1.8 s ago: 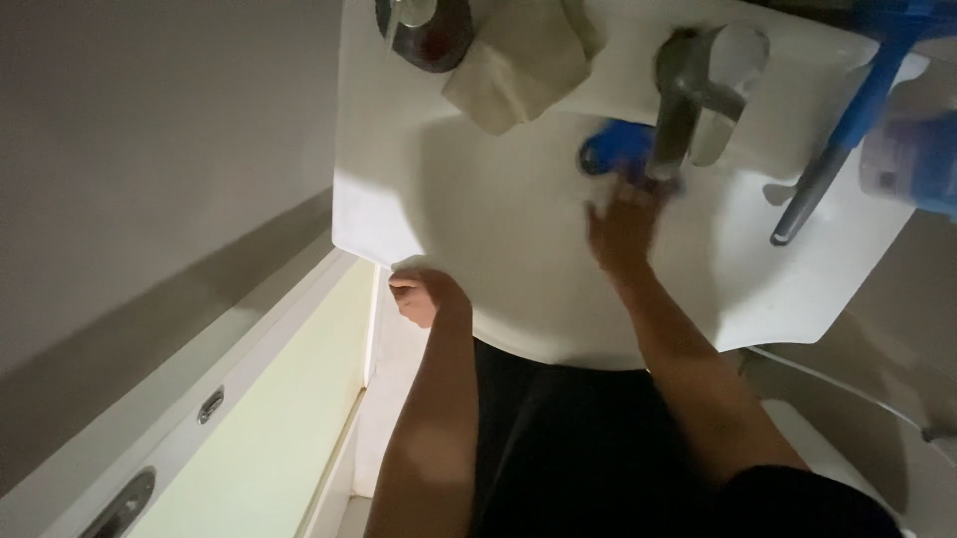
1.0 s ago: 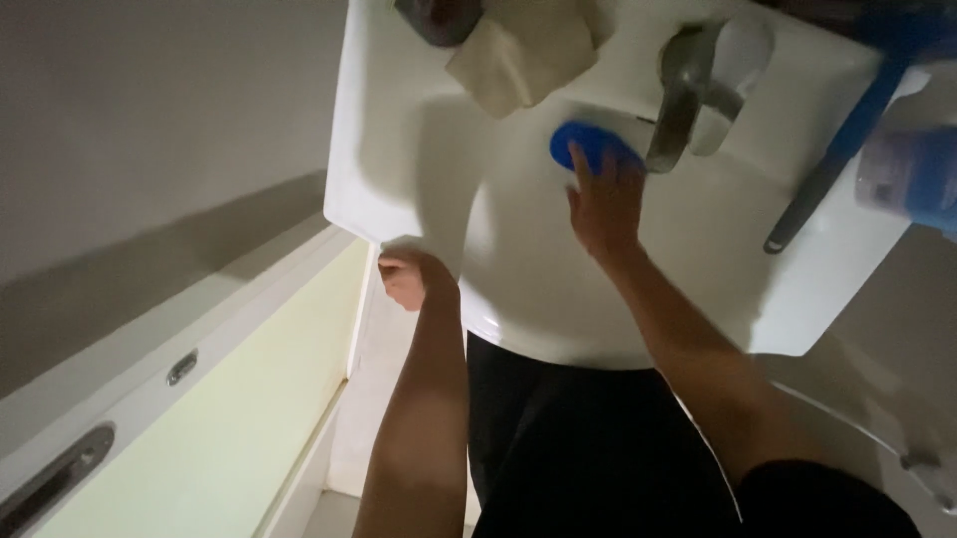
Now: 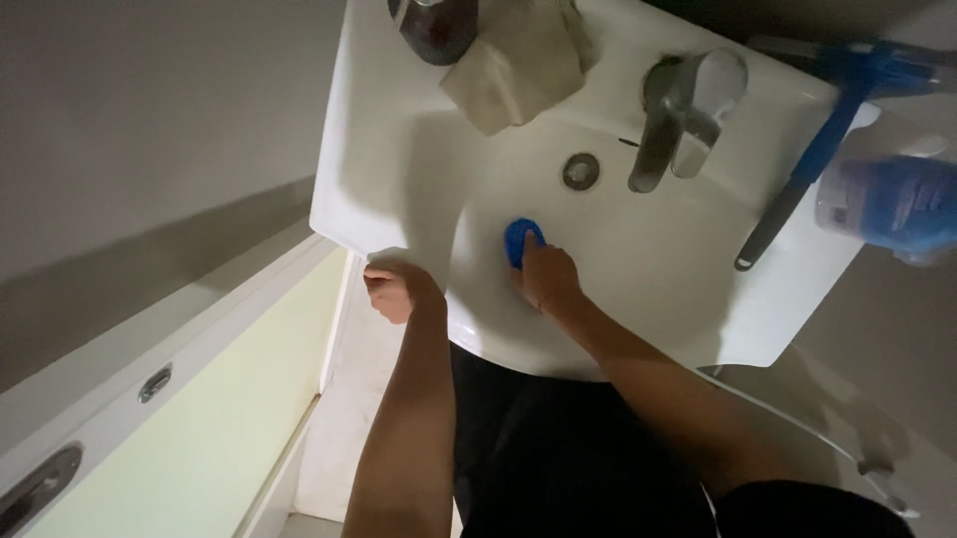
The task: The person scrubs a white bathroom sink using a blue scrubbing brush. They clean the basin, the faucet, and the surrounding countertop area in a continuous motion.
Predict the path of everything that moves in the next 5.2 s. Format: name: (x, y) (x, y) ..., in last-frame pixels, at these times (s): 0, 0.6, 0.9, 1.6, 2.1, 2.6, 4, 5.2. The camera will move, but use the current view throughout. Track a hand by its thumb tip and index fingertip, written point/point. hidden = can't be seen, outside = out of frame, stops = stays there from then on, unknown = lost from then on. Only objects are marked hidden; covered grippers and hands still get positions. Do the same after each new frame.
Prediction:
blue scrubbing brush: (528, 257) (556, 264) (498, 249) (483, 253) (509, 271) (567, 304) (604, 255) (491, 250)
left hand: (365, 272)/(389, 271) (365, 267)/(391, 266) (364, 265)/(397, 267) (363, 277)/(390, 266) (358, 272)/(383, 265) (365, 267)/(394, 267) (365, 260)/(387, 262) (389, 263)/(390, 270)
right hand: (515, 268)/(533, 233) (550, 284)/(530, 255) (485, 268)/(491, 228) (466, 283)/(473, 250) (492, 286)/(506, 255) (560, 320)/(546, 296) (587, 259)/(584, 240) (471, 261)/(488, 244)

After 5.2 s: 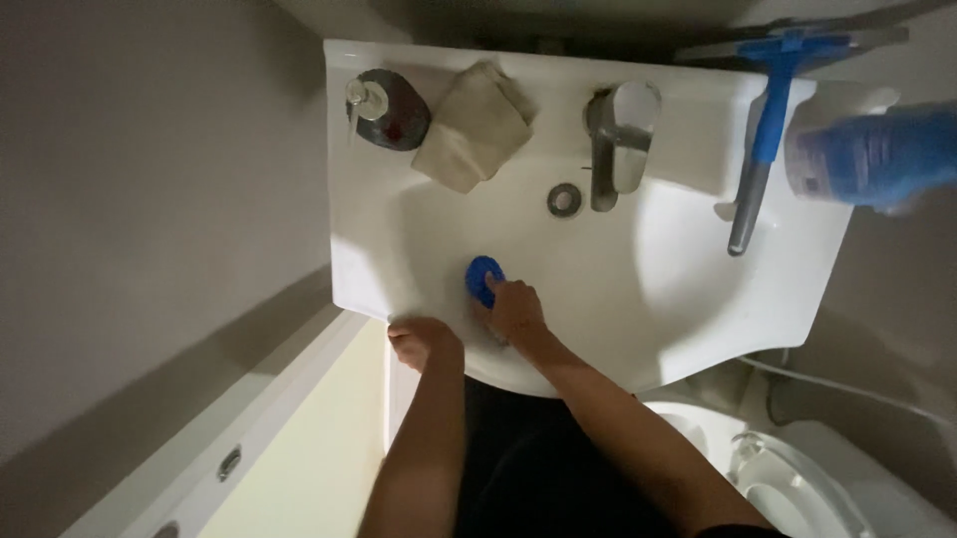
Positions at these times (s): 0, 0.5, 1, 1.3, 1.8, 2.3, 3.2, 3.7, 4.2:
blue scrubbing brush: (490, 291) (615, 316) (685, 340) (752, 325) (759, 307) (766, 305) (680, 357) (574, 358) (536, 345)
left hand: (402, 326)/(406, 332) (397, 324)/(419, 323) (395, 334)/(420, 325) (404, 323)/(388, 335) (386, 325)/(361, 311) (377, 343)/(399, 327) (411, 333)/(426, 336) (392, 313)/(412, 309) (349, 308)/(376, 303)
right hand: (473, 306)/(488, 286) (605, 329)/(612, 332) (660, 354)/(687, 335) (714, 331)/(753, 316) (733, 318)/(756, 297) (739, 324)/(763, 297) (686, 358)/(670, 349) (585, 373)/(570, 369) (532, 364)/(530, 344)

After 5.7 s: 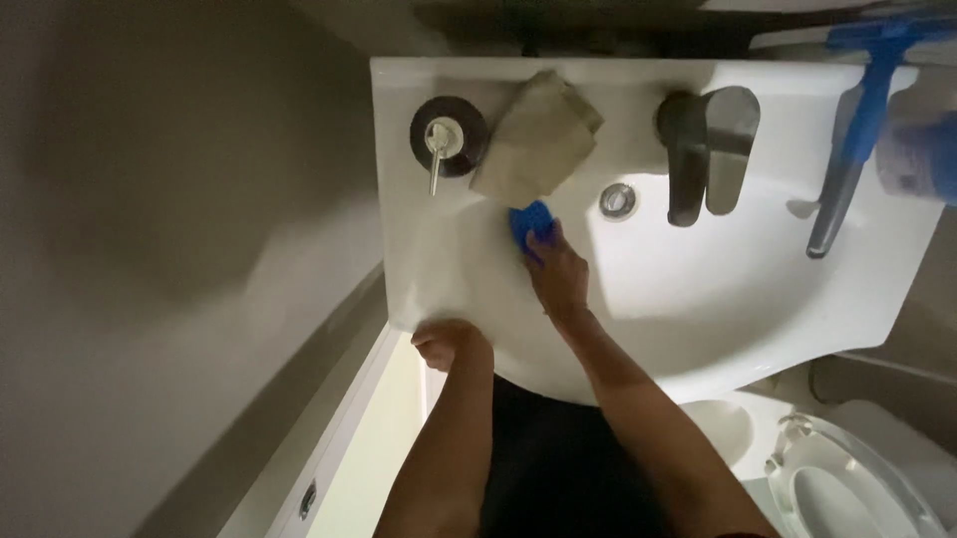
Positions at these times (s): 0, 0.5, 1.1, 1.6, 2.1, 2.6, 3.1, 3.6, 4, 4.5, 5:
blue scrubbing brush: (537, 239) (557, 241) (588, 232) (648, 212) (541, 274) (510, 284) (537, 254) (511, 247) (660, 259) (531, 293) (555, 295)
right hand: (521, 253)/(532, 231) (554, 264)/(551, 247) (580, 247)/(584, 220) (637, 239)/(636, 241) (524, 288)/(533, 263) (505, 287)/(515, 294) (497, 280)/(504, 269) (495, 275)/(503, 251) (650, 274)/(647, 263) (535, 315)/(524, 290) (548, 326)/(548, 287)

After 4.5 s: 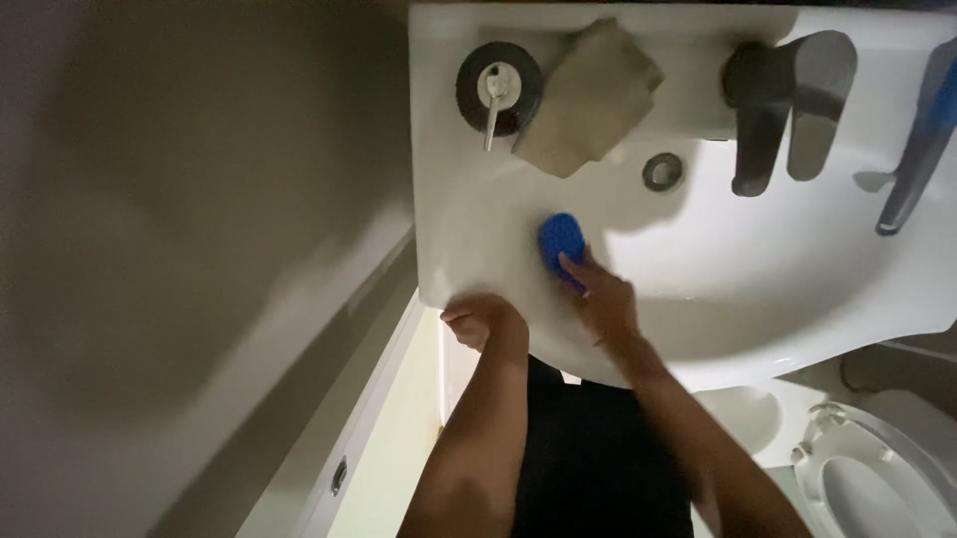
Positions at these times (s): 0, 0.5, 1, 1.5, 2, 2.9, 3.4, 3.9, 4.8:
blue scrubbing brush: (567, 259) (591, 263) (618, 288) (583, 281) (549, 229) (622, 306) (619, 332) (592, 276) (599, 228)
left hand: (442, 313)/(463, 302) (444, 313)/(467, 302) (445, 312)/(459, 298) (439, 322)/(450, 300) (448, 309)/(469, 297) (440, 285)/(467, 279) (446, 295)/(458, 296) stops
right hand: (569, 282)/(559, 255) (582, 295)/(583, 254) (595, 292)/(579, 280) (577, 298)/(574, 278) (544, 271)/(545, 245) (612, 320)/(610, 279) (616, 351)/(603, 318) (594, 295)/(581, 274) (597, 253)/(587, 227)

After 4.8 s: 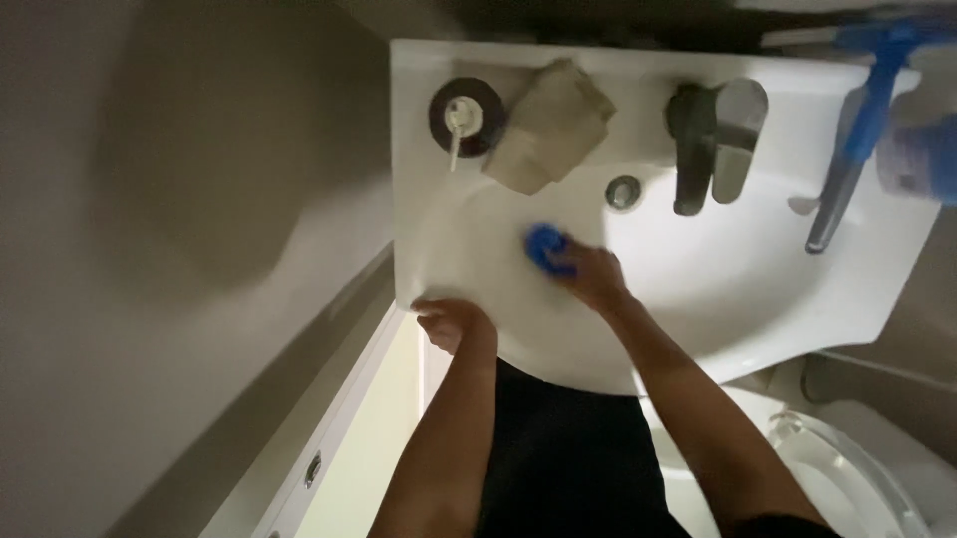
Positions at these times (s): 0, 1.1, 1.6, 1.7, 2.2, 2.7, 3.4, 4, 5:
blue scrubbing brush: (556, 254) (545, 302) (535, 326) (537, 335) (625, 358) (761, 375) (838, 295) (883, 294) (895, 282)
left hand: (408, 305)/(428, 309) (418, 304)/(431, 310) (417, 307)/(425, 313) (417, 306)/(427, 313) (422, 312)/(434, 319) (413, 305)/(434, 307) (498, 339)/(462, 331) (509, 321)/(483, 334) (518, 313)/(481, 337)
right hand: (555, 277)/(546, 253) (529, 293)/(534, 270) (517, 334)/(533, 313) (521, 347)/(534, 324) (624, 360)/(639, 333) (747, 379)/(768, 374) (817, 314)/(828, 292) (865, 308)/(901, 283) (874, 301)/(906, 275)

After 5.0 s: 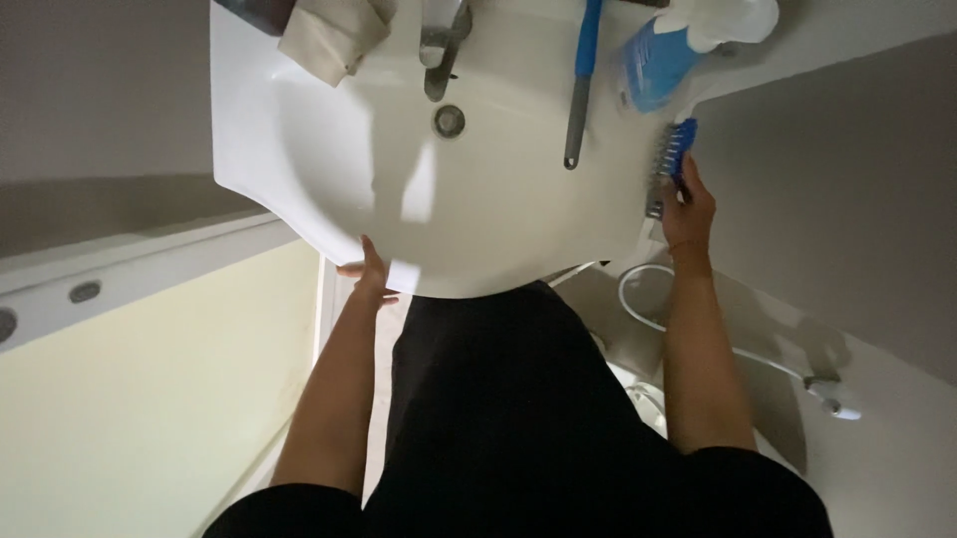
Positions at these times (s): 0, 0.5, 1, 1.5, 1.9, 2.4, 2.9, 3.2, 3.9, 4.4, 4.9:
blue scrubbing brush: (674, 164) (663, 191) (518, 243) (514, 209) (469, 155) (460, 171) (464, 191) (458, 188) (454, 205) (436, 183) (473, 202)
left hand: (361, 234)/(338, 266) (370, 247)/(344, 282) (374, 233)/(354, 267) (360, 230)/(353, 242) (369, 249)/(357, 255) (391, 266)/(379, 263) (376, 256)/(366, 254) (378, 249)/(368, 247) (364, 239)/(345, 242) stops
right hand: (662, 187)/(682, 156) (651, 211)/(668, 180) (518, 262)/(508, 249) (523, 231)/(499, 217) (476, 175)/(461, 151) (484, 183)/(456, 167) (482, 208)/(453, 190) (476, 204)/(447, 185) (458, 222)/(437, 205) (439, 204)/(419, 183) (481, 217)/(457, 200)

